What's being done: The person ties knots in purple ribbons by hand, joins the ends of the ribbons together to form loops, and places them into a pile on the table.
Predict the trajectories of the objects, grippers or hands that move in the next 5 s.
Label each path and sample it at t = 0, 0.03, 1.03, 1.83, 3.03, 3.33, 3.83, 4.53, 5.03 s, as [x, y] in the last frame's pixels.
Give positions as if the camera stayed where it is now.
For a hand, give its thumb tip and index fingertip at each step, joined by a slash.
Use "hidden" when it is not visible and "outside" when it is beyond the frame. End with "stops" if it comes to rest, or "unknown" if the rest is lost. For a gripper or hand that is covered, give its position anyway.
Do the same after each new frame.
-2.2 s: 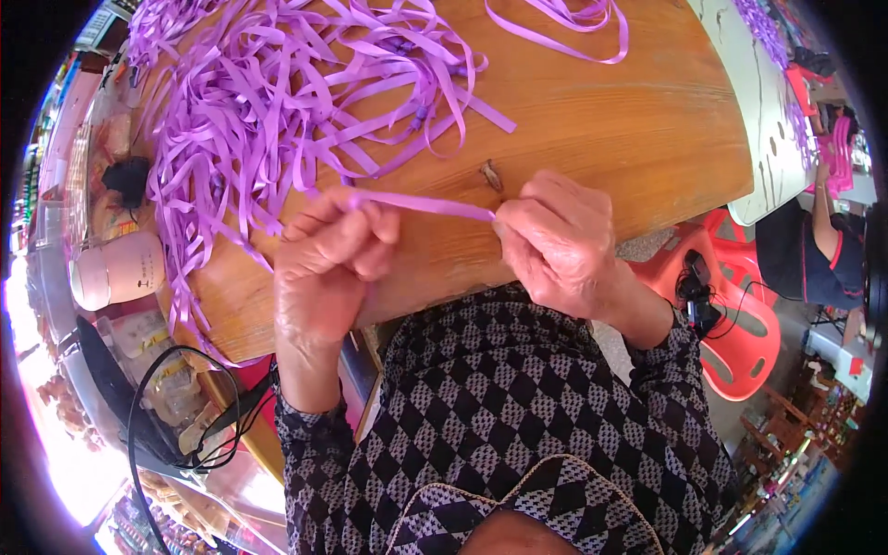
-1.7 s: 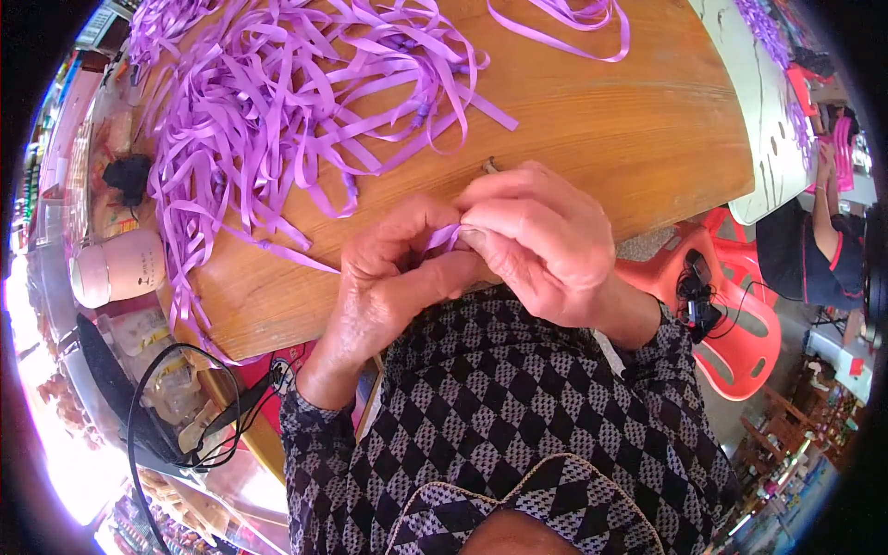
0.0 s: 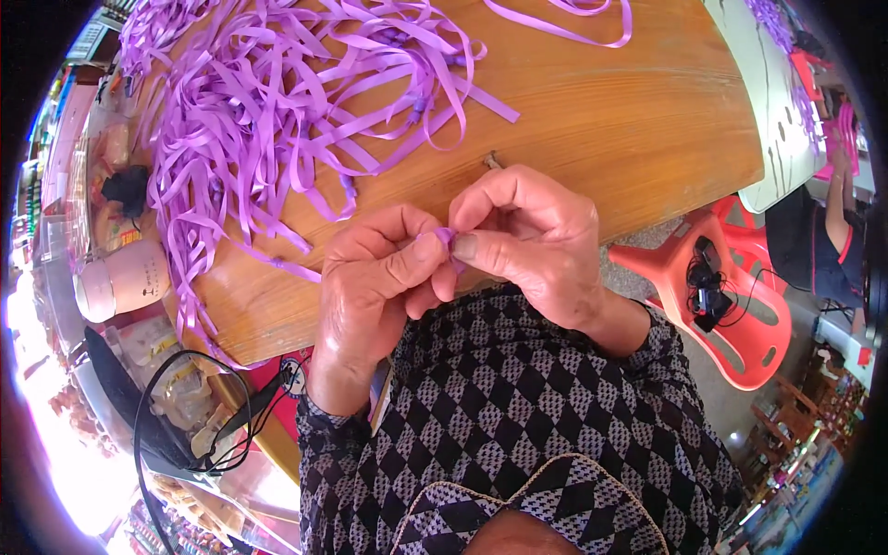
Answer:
purple ribbon with clasp: [445, 240] [447, 238] [444, 220] [400, 262] [414, 241] [433, 239] [446, 235] [441, 229] [440, 241]
left hand: [433, 229]/[440, 244] [430, 226]/[439, 242] [420, 211]/[438, 217] [279, 211]/[287, 195] [413, 228]/[404, 181] [434, 254]/[422, 215] [434, 248]/[429, 236] [428, 246]/[429, 225] [434, 246]/[432, 223]
right hand: [465, 243]/[456, 213] [466, 242]/[456, 214] [467, 230]/[472, 207] [484, 267]/[487, 258] [470, 232]/[464, 229] [464, 233]/[461, 231] [473, 212]/[474, 214] [471, 222]/[466, 214] [467, 232]/[465, 218]

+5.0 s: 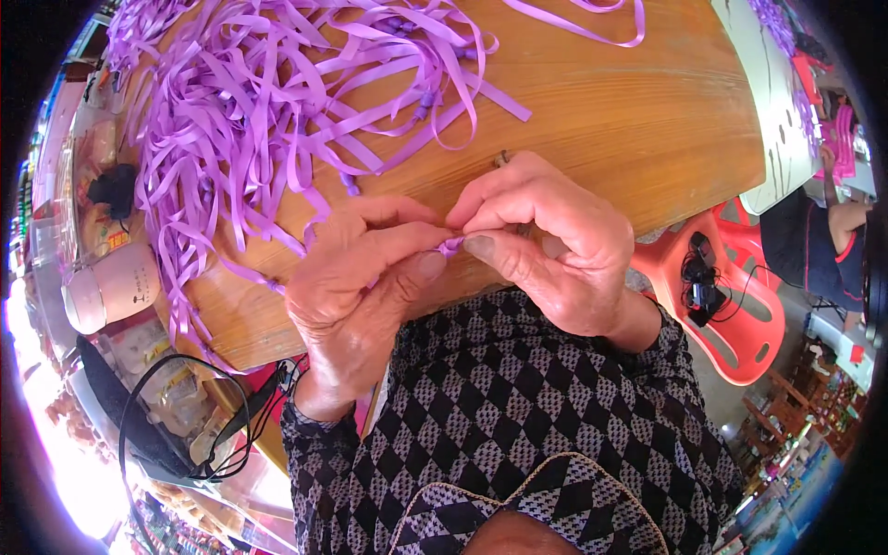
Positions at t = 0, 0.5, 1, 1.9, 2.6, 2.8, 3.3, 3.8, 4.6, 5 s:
purple ribbon with clasp: [448, 247] [451, 250] [459, 248] [452, 242] [476, 258] [460, 259] [454, 265] [461, 257] stops
left hand: [442, 253]/[439, 228] [457, 257]/[447, 236] [446, 253]/[445, 239] [429, 255]/[425, 237] [450, 263]/[447, 255] [447, 263]/[444, 259] [434, 259]/[415, 223] [456, 268]/[449, 242] [455, 260]/[454, 254] [451, 259]/[451, 253]
right hand: [476, 238]/[475, 223] [473, 246]/[481, 230] [477, 244]/[481, 228] [485, 249]/[489, 220] [471, 268]/[474, 240] [475, 264]/[477, 245] [477, 260]/[480, 242] [479, 257]/[484, 227] [490, 253]/[487, 249] [499, 248]/[493, 246]

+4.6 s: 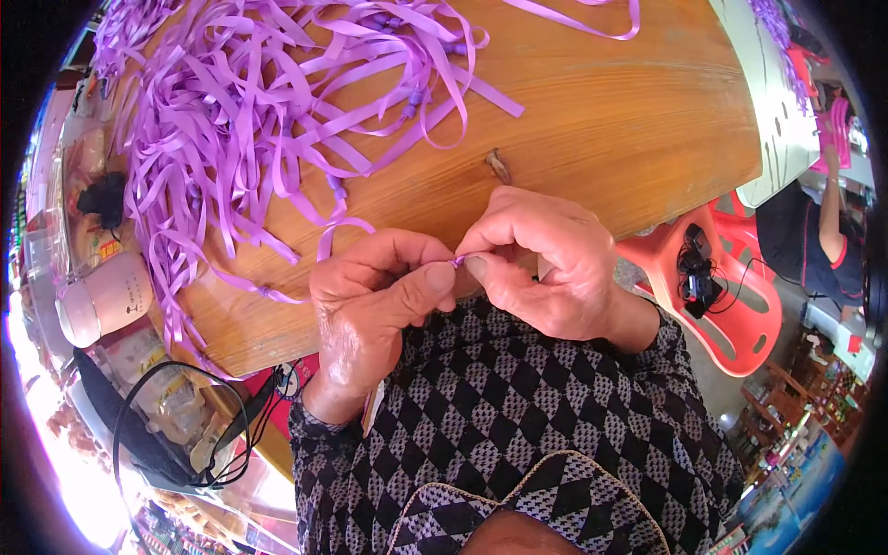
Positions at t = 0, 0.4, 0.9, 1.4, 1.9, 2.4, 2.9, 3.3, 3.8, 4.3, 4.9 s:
purple ribbon with clasp: [457, 261] [457, 259] [465, 249] [451, 243] [355, 224] [456, 269] [452, 265] [455, 287] [446, 262] [390, 234] [341, 205]
left hand: [445, 263]/[444, 256] [441, 262]/[441, 255] [447, 250]/[447, 240] [437, 245]/[440, 245] [451, 266]/[450, 275] [434, 254]/[441, 271] [422, 243]/[436, 270] [440, 267]/[442, 285] [418, 246]/[432, 274] [312, 248]/[374, 261] [70, 276]/[84, 261]
right hand: [480, 255]/[478, 251] [489, 249]/[483, 248] [488, 253]/[488, 243] [479, 261]/[474, 229] [466, 288]/[477, 266] [467, 286]/[459, 251] [475, 269]/[465, 257] [472, 286]/[477, 280] [479, 258]/[470, 253] [418, 367]/[380, 277] [574, 168]/[571, 153]

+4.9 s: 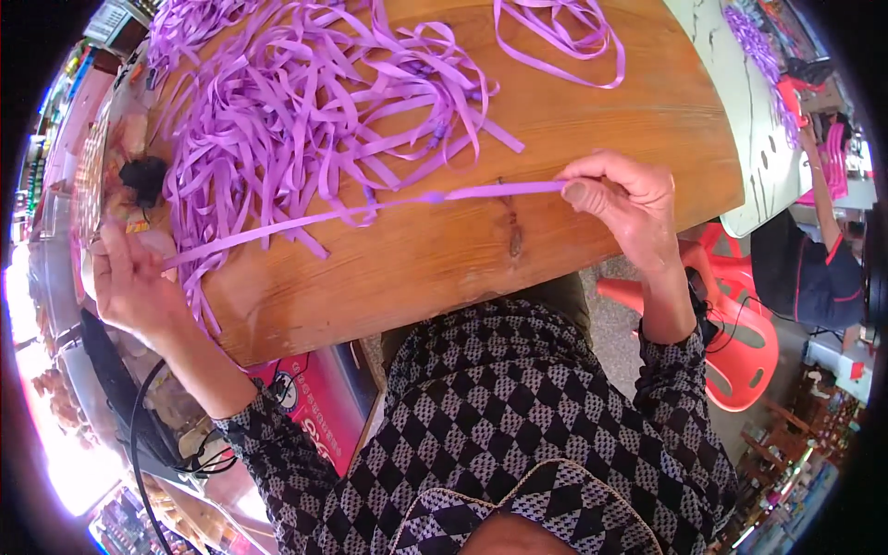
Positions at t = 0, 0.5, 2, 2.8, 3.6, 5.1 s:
purple ribbon with clasp: [375, 207] [321, 243] [471, 271] [425, 258] [443, 198] [470, 306]
left hand: [103, 230]/[119, 223] [497, 260]/[485, 222] [450, 287]/[438, 276] [383, 291]/[371, 256] [210, 278]/[209, 268] [437, 255]/[426, 232]
right hand: [565, 193]/[563, 182] [499, 257]/[495, 243] [577, 230]/[576, 213] [666, 175]/[665, 165] [759, 160]/[758, 151] [474, 247]/[463, 216]

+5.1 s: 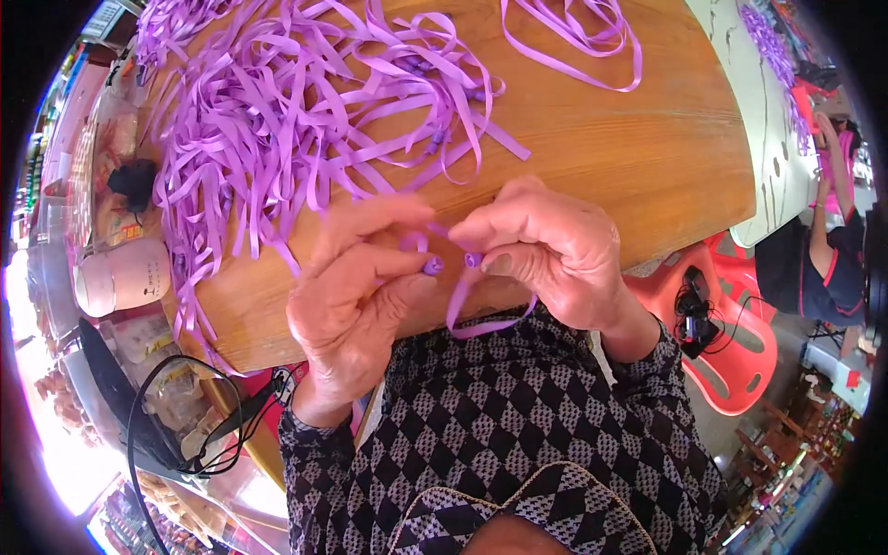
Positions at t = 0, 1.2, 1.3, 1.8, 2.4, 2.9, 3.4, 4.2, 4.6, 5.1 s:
purple ribbon with clasp: [472, 329] [476, 318] [460, 267] [455, 268] [455, 271] [457, 269] [460, 269] [449, 243] [548, 303] outside
left hand: [439, 273]/[427, 250] [445, 282]/[439, 253] [450, 284]/[444, 254] [446, 278]/[439, 254] [454, 281]/[440, 262] [448, 275]/[433, 266] [454, 273]/[442, 260] [438, 257]/[434, 240] [465, 268]/[426, 188] [446, 249]/[407, 190]
right hand: [478, 267]/[467, 232] [478, 268]/[480, 251] [477, 269]/[482, 253] [470, 273]/[471, 256] [467, 279]/[467, 263] [468, 275]/[471, 260] [468, 270]/[474, 258] [474, 255]/[471, 237] [500, 216]/[500, 204] unknown

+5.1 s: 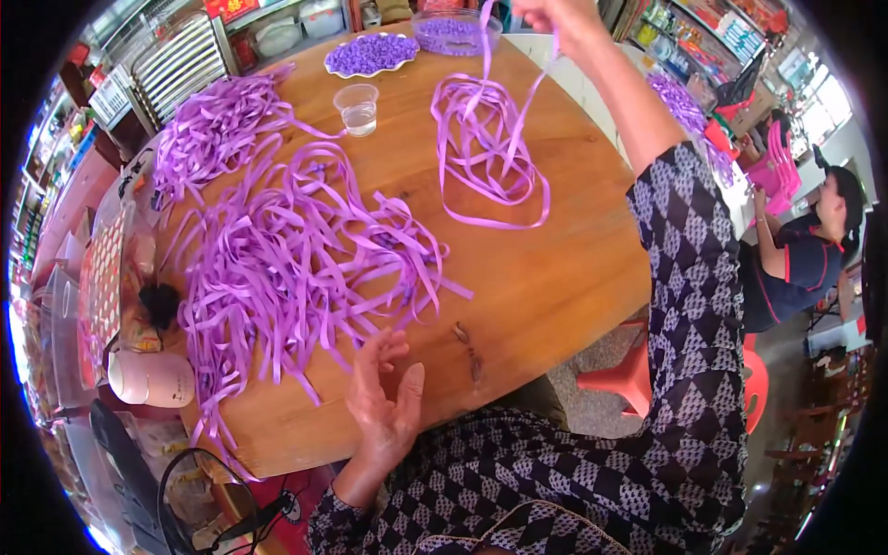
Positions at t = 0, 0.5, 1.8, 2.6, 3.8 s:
small bunch of purple ribbon loops: [486, 143] [480, 144] [685, 129] hidden hidden
left hand: [414, 370]/[381, 334] [412, 371]/[385, 335] [394, 377]/[358, 346] [314, 418]/[286, 408] [171, 369]/[137, 370]
right hand: [504, 4]/[502, 5] [472, 193]/[464, 142] [688, 85]/[688, 86] [549, 184]/[538, 181] [427, 281]/[408, 285]

